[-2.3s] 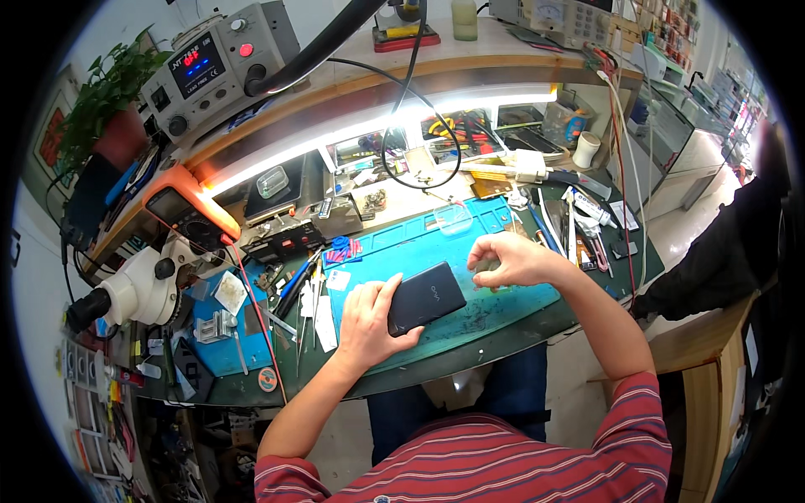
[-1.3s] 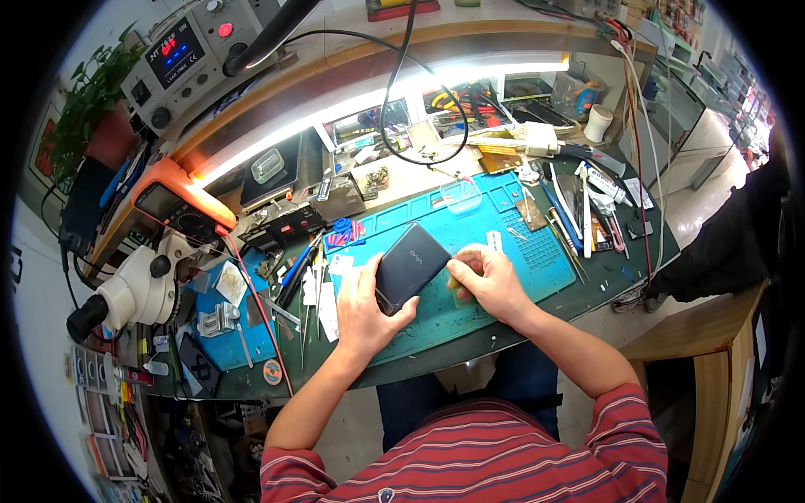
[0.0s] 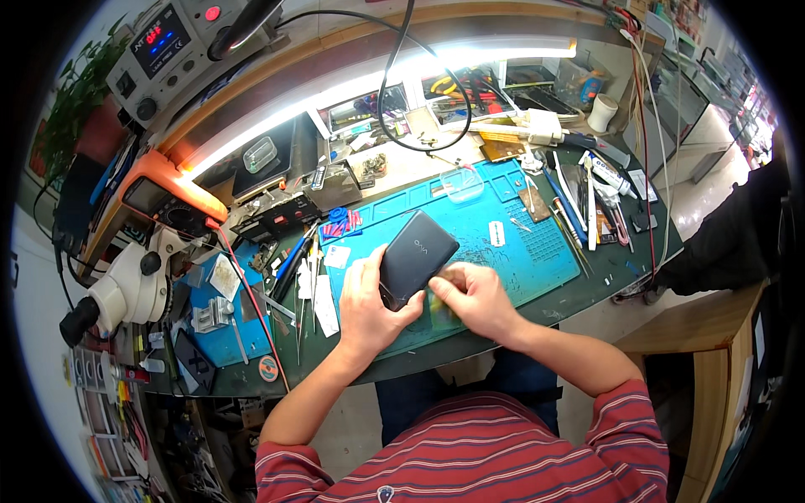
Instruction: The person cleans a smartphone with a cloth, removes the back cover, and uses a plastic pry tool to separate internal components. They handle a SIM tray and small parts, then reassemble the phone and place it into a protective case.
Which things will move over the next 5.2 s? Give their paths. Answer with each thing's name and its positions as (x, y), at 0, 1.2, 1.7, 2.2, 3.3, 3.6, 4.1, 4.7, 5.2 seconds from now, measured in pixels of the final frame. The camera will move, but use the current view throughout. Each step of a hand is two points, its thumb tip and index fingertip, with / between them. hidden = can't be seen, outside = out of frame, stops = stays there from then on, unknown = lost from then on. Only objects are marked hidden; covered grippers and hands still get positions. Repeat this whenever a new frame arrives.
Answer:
black smartphone: (416, 259) (400, 252) (391, 253) (372, 254) (364, 260) (353, 267) (374, 262) (381, 260) (381, 264)
black partial back cover: (419, 255) (400, 249) (390, 243) (363, 239) (358, 257) (350, 269) (370, 262) (377, 260) (377, 265)
green plastic pry card: (439, 306) (432, 308) (436, 307) hidden hidden hidden hidden (474, 291) (474, 291)
left hand: (415, 295)/(382, 246) (423, 280)/(377, 221) (410, 269)/(371, 211) (379, 237)/(348, 189) (355, 230)/(313, 206) (329, 241)/(301, 231) (358, 241)/(321, 205) (367, 242)/(335, 205) (364, 243)/(340, 208)
right hand: (434, 283)/(435, 284) (426, 290)/(429, 282) (416, 283)/(427, 276) (421, 306)/(430, 304) (413, 317)/(417, 317) (437, 301)/(435, 281) (376, 270)/(355, 228) (378, 263)/(359, 224) (376, 269)/(356, 219)

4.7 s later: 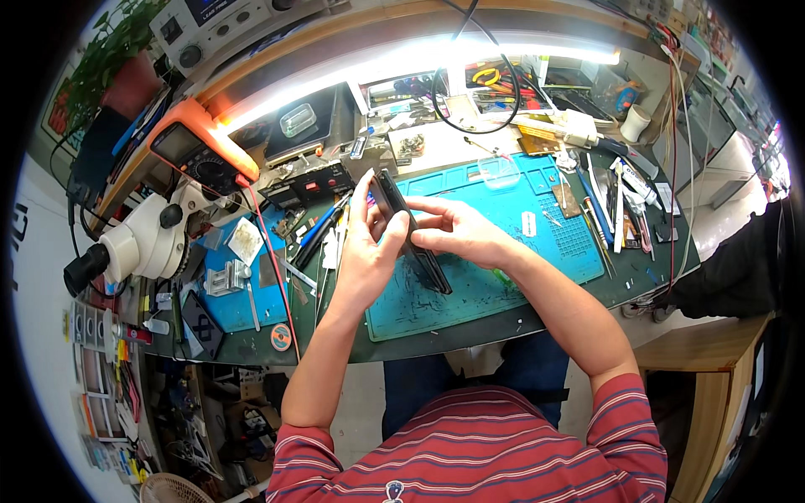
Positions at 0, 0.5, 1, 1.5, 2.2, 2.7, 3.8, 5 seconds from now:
black smartphone: (414, 235) (414, 240) (411, 243) (412, 244) (423, 255) (443, 283) (473, 275) (457, 284)
black partial back cover: (410, 235) (410, 240) (406, 243) (408, 245) (417, 254) (448, 274) (469, 258) (446, 242)
clear plastic pry sheet: hidden hidden hidden hidden (489, 242) (502, 229) hidden (508, 203)
left hand: (403, 215)/(373, 177) (400, 216)/(377, 180) (395, 225)/(377, 185) (393, 224)/(378, 186) (425, 238)/(429, 178) (459, 273)/(470, 257) (452, 289)/(464, 276) (426, 282)/(430, 243)
right hand: (412, 237)/(394, 198) (409, 243)/(392, 192) (406, 248)/(388, 196) (406, 248)/(389, 197) (484, 272)/(516, 230) (525, 243)/(525, 234) (515, 256)/(499, 246) (508, 275)/(488, 264)

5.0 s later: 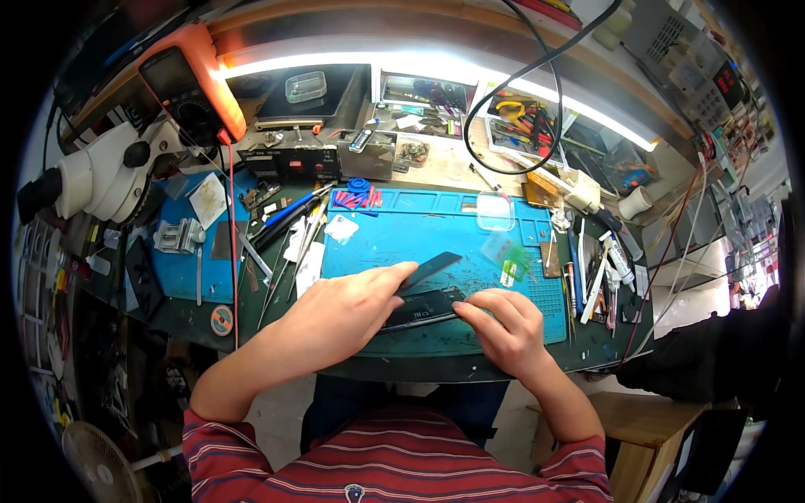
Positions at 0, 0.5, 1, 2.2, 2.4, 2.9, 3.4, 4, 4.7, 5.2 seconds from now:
black smartphone: (419, 311) (411, 321) (402, 327) stops
black partial back cover: (425, 272) (393, 267) (287, 318) (289, 301) (277, 305) (277, 322) (279, 323) (331, 298) (341, 281) (334, 277)
left hand: (393, 307)/(409, 267) (365, 331)/(370, 247) (326, 366)/(300, 270) (321, 355)/(309, 266) (310, 353)/(299, 282) (331, 367)/(318, 320) (338, 369)/(316, 293) (344, 365)/(330, 316) (327, 339)/(332, 328) (329, 324)/(332, 321)
right hand: (477, 319)/(462, 305) (475, 338)/(461, 325) (476, 347)/(459, 331) (363, 287)/(352, 242) (309, 278)/(293, 261) (304, 295)/(305, 277) (337, 315)/(321, 288) (341, 281)/(322, 274) (347, 269)/(335, 268) (345, 264)/(331, 259)

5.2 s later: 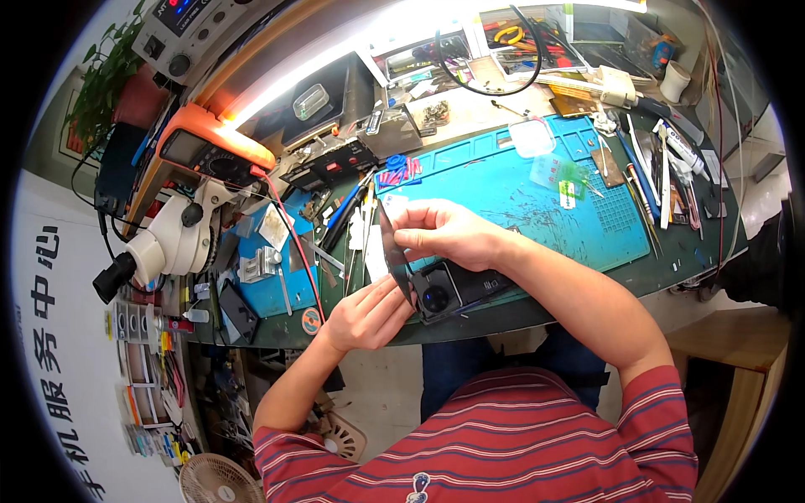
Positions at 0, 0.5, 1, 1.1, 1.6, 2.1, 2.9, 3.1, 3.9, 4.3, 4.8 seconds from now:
black partial back cover: (395, 251) (387, 243) (385, 228) (384, 224) (385, 212) (385, 201) (395, 177) (398, 173) (505, 206) (680, 177) (629, 198)
left hand: (406, 297)/(407, 293) (402, 292)/(404, 286) (399, 279)/(401, 273) (399, 277)/(400, 271) (399, 273)/(400, 265) (399, 265)/(392, 261) (395, 253)/(393, 245) (395, 251)/(393, 243) (388, 262)/(371, 239) (374, 264)/(374, 261) (434, 341)/(445, 329)
right hand: (396, 235)/(385, 236) (393, 228)/(380, 227) (395, 214)/(381, 214) (395, 211)/(383, 212) (398, 202)/(387, 199) (400, 193)/(388, 191) (412, 175)/(400, 169) (414, 174)/(402, 167) (547, 196)/(533, 188) (689, 199)/(691, 187) (681, 394)/(691, 383)

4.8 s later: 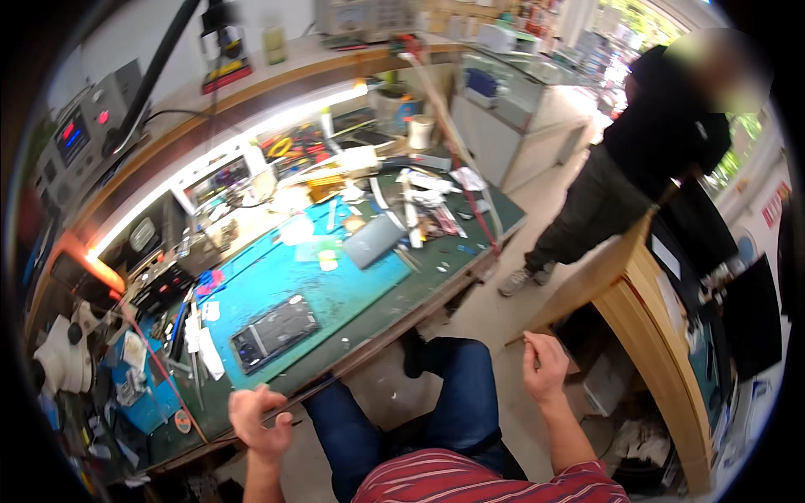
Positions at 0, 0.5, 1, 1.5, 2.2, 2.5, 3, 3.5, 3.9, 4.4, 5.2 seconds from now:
blue and white box: hidden (726, 415) (726, 415) (724, 415) (707, 401) (702, 394) (702, 384) (691, 380) (699, 384) (703, 365) (712, 347)
blue film-covered panel: hidden (730, 420) (730, 420) (727, 423) (714, 407) (721, 412) (718, 406) stops
white hinged tin box: hidden hidden hidden (731, 414) (731, 414) (731, 414) (731, 414) (720, 415) (723, 421) (741, 392) (701, 348)
left hand: (270, 405)/(270, 391) (374, 392)/(360, 371) (420, 375)/(399, 357) (490, 362)/(480, 341) (701, 402)/(700, 397) (701, 388)/(698, 386) (702, 379)/(699, 375) (696, 375)/(695, 357) (694, 391)/(703, 368) (691, 390)/(704, 376) (693, 358)/(688, 325)
right hand: (525, 347)/(523, 333) (657, 409)/(666, 398) (710, 441)/(713, 445) (711, 435)/(719, 432) (697, 425)/(705, 417) (716, 423)/(717, 421) (702, 406)/(699, 398) (710, 431)/(718, 428) (720, 432)/(720, 436) (738, 411)/(736, 407) (690, 366)/(687, 354)

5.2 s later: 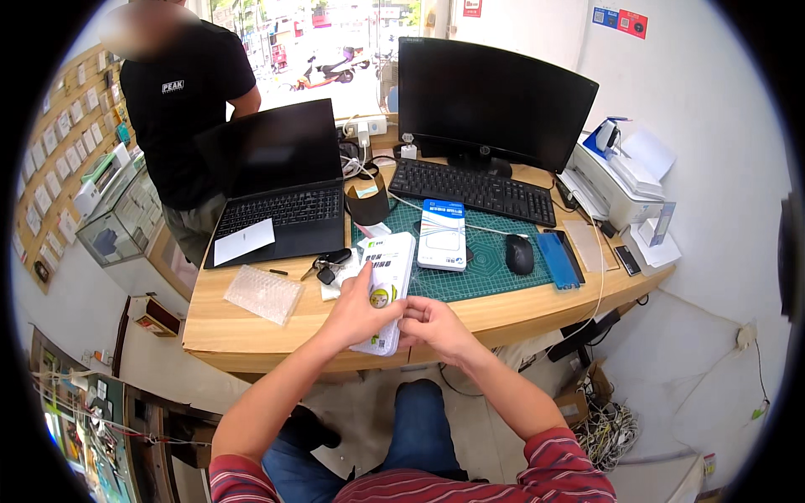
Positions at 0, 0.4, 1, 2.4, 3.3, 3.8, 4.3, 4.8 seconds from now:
white hinged tin box: (381, 292) (392, 298) (390, 295) (328, 341) hidden hidden hidden hidden
black back cover with camera ring: hidden (394, 295) (401, 286) (176, 405) (117, 458) (115, 455) (118, 468) (118, 461)
left hand: (398, 302)/(362, 265) (364, 266)/(375, 269) (356, 284)/(374, 279) (180, 413)/(184, 401) (119, 458)/(111, 449) stops
right hand: (399, 321)/(387, 304) (428, 306)/(425, 287) (402, 319)/(430, 299) (194, 396)/(194, 396) (338, 379)/(334, 391) (351, 402)/(352, 411) (330, 413)/(332, 422) (267, 460)/(278, 465)

